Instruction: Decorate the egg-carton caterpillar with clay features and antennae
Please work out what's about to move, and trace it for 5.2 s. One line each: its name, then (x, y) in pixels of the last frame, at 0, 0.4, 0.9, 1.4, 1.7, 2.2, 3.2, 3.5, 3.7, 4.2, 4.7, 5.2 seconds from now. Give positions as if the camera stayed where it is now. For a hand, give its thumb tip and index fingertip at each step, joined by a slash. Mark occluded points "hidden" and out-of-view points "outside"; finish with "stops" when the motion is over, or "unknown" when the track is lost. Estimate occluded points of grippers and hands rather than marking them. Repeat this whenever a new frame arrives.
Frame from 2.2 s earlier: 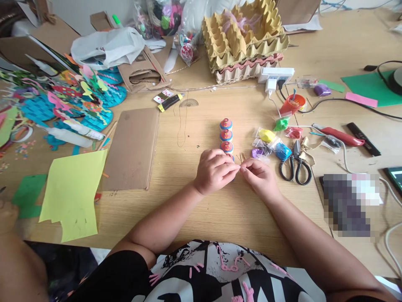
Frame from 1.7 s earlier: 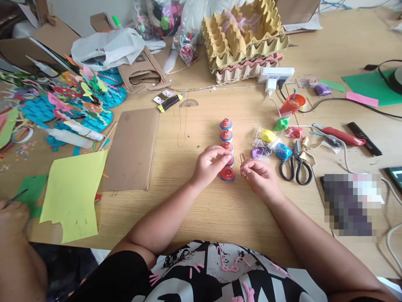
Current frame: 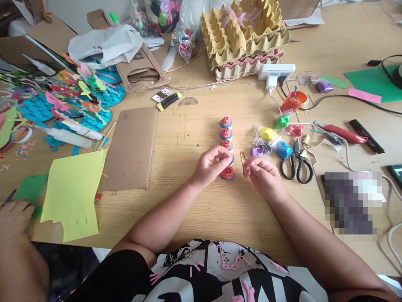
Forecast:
left hand: (232, 157)/(230, 159) (231, 153)/(231, 159) (238, 162)/(235, 162) (240, 164)/(235, 164) (240, 165)/(237, 165) (234, 158)/(236, 163) (237, 162)/(237, 164) (238, 163)/(237, 160) (242, 171)/(241, 164) (241, 168)/(239, 170) (236, 159)/(235, 160) (238, 162)/(237, 163)
right hand: (251, 166)/(249, 169) (254, 162)/(249, 172) (254, 163)/(251, 172) (250, 166)/(248, 176) (249, 168)/(247, 179) (251, 165)/(248, 176) (250, 165)/(248, 176) (250, 165)/(246, 173) (247, 167)/(243, 172) (242, 167)/(242, 177) (253, 164)/(250, 173) (253, 165)/(251, 175)

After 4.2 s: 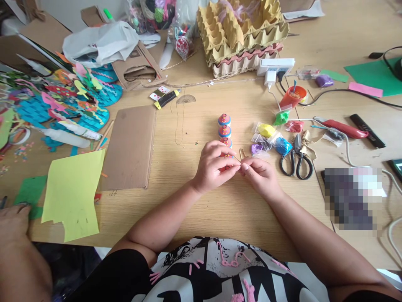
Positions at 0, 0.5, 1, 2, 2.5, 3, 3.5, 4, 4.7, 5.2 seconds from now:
left hand: (240, 165)/(238, 167) (235, 156)/(234, 157) (236, 159)/(235, 160) (239, 164)/(239, 160) (239, 163)/(239, 162) (237, 161)/(234, 164) (226, 148)/(228, 150) (232, 153)/(229, 156) (239, 162)/(235, 162) (238, 162)/(236, 163)
right hand: (241, 164)/(240, 174) (252, 161)/(249, 170) (252, 162)/(249, 172) (253, 159)/(254, 172) (253, 160)/(252, 173) (248, 160)/(250, 173) (252, 157)/(254, 169) (252, 156)/(254, 168) (253, 159)/(253, 171) (250, 160)/(250, 173)

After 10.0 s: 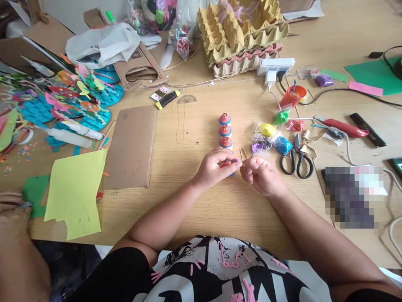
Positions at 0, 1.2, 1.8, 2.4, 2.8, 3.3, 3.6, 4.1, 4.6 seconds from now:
red and blue egg-carton caterpillar: (226, 143) (226, 143) (226, 143) (226, 143) (226, 143) (226, 143) (217, 164) (221, 166) (222, 167)
toothpick with purple clay tip: (242, 164) (209, 135) (209, 135) (209, 135) stops
left hand: (241, 164)/(238, 166) (202, 132)/(200, 135) (202, 132)/(199, 135) (205, 130)/(202, 134) (205, 130)/(201, 135) (209, 134)/(205, 134) (209, 135)/(207, 135) stops
right hand: (251, 163)/(250, 174) (237, 109)/(240, 114) (229, 112)/(233, 116) (223, 127)/(228, 133) (222, 128)/(228, 133) (223, 130)/(227, 134) (224, 130)/(226, 134) (225, 130)/(227, 134) (235, 126)/(235, 122)

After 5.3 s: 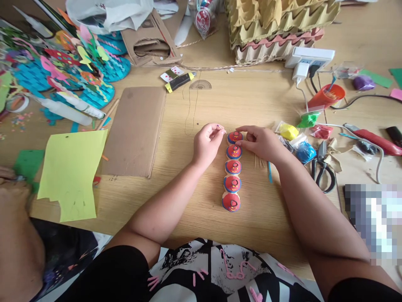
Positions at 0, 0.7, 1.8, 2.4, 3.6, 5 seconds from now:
left hand: (222, 130)/(221, 130) (223, 129)/(222, 130) (223, 131)/(223, 131) (223, 131)/(222, 131) (223, 131)/(222, 131) (219, 142)/(223, 128)

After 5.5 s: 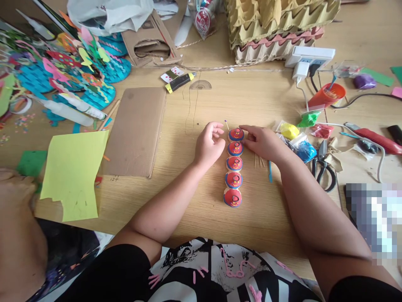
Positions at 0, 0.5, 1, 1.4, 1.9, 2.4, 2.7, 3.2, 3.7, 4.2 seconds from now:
plain wooden toothpick: (255, 161) (255, 161) (255, 161) (255, 161) (255, 161) (256, 158) (266, 162) (258, 183) (263, 180) (246, 182)
left hand: (219, 142)/(222, 128) (218, 130)/(216, 126) (246, 149)/(243, 144) (235, 143)/(235, 141) (228, 141)/(228, 140) (228, 140)/(226, 139) (222, 133)/(222, 134) (236, 160)/(232, 151) (235, 166)/(233, 167) (236, 166)/(236, 170)
right hand: (244, 141)/(238, 129) (272, 97)/(247, 111) (265, 117)/(235, 118) (260, 133)/(257, 133) (260, 155)/(260, 159) (259, 156)/(258, 157) (263, 161)/(262, 163) (250, 173)/(247, 163) (258, 168)/(255, 169) (247, 175)/(243, 176)

